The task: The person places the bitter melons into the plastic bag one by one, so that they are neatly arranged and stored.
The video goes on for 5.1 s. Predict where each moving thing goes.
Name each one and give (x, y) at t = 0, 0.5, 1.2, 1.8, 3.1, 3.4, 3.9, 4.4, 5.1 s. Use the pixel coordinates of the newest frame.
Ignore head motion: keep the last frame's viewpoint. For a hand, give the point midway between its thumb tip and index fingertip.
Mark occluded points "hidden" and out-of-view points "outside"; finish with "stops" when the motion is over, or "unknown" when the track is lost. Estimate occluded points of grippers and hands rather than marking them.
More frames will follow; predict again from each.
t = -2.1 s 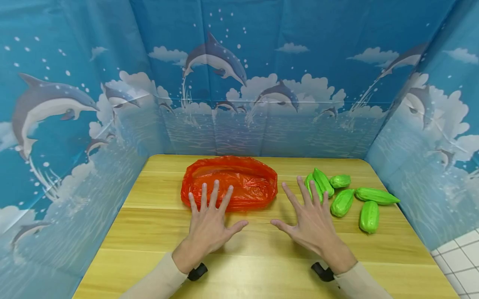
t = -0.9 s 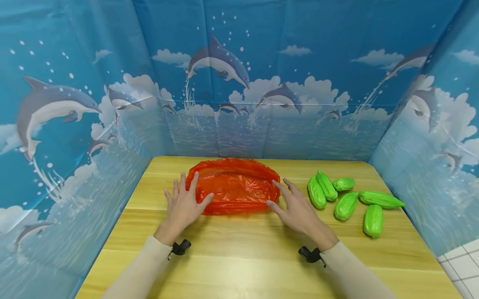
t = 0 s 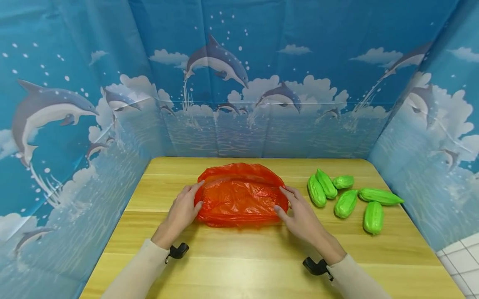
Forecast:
red plastic bag: (241, 195) (251, 202) (258, 205) stops
left hand: (211, 191) (215, 201) (221, 202) (222, 203) (222, 204) (223, 203) (223, 204) (223, 206) (227, 205)
right hand: (285, 196) (299, 200) (318, 191) (325, 186) (323, 191) (322, 190) (322, 191) (324, 188) (329, 187)

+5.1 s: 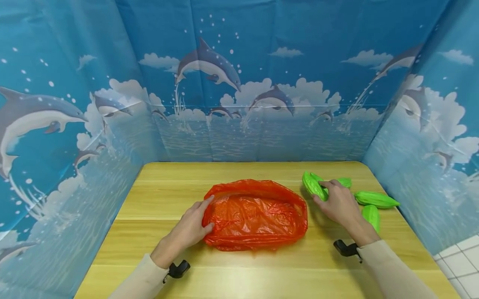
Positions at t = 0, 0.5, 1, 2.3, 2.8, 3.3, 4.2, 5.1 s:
green bitter melon: (314, 187) (315, 183) (314, 178) (309, 177) (302, 177) (291, 181) (273, 189) (252, 198)
right hand: (324, 190) (325, 186) (324, 181) (318, 177) (309, 177) (297, 178) (278, 181) (256, 190)

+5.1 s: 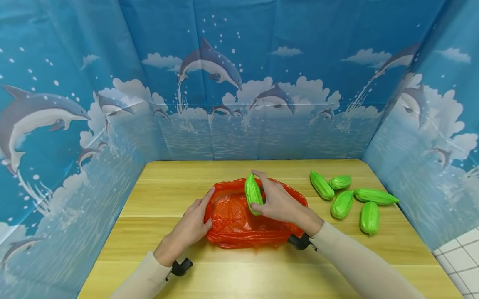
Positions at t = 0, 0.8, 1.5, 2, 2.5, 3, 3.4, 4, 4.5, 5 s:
green bitter melon: (254, 194) (242, 203) (234, 209) (229, 211) stops
right hand: (258, 187) (245, 196) (235, 202) (232, 204) (230, 207) (231, 207) (232, 207) (239, 205) (248, 201) (255, 197)

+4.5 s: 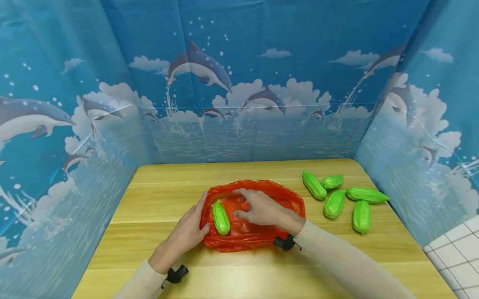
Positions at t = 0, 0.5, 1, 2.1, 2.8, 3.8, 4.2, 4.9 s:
right hand: (241, 203) (248, 200) (256, 195) (275, 185) (293, 178) (308, 175) (312, 178) (314, 181)

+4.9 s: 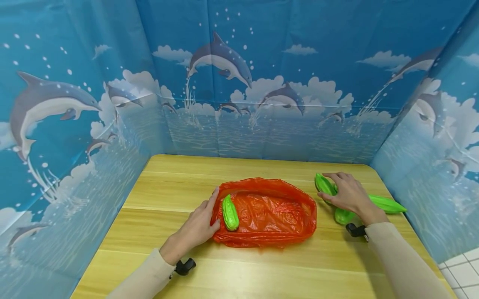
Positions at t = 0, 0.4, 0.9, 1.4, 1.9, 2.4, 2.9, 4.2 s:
green bitter melon: (326, 187) (327, 187) (326, 188) (324, 187) (322, 184) (321, 181) (320, 180) (316, 176)
right hand: (328, 184) (327, 186) (326, 186) (326, 185) (325, 182) (324, 180) (323, 179) (318, 174)

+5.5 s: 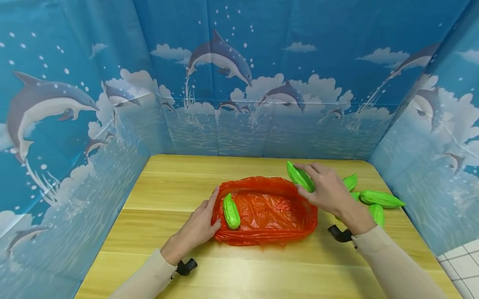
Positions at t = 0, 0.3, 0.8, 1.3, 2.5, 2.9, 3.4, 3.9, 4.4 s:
green bitter melon: (301, 177) (295, 180) (288, 183) (280, 186) (265, 191) (262, 194) (257, 197) (255, 200) (251, 204)
right hand: (303, 176) (298, 178) (291, 182) (283, 185) (269, 189) (265, 190) (261, 192) (258, 193) (253, 196)

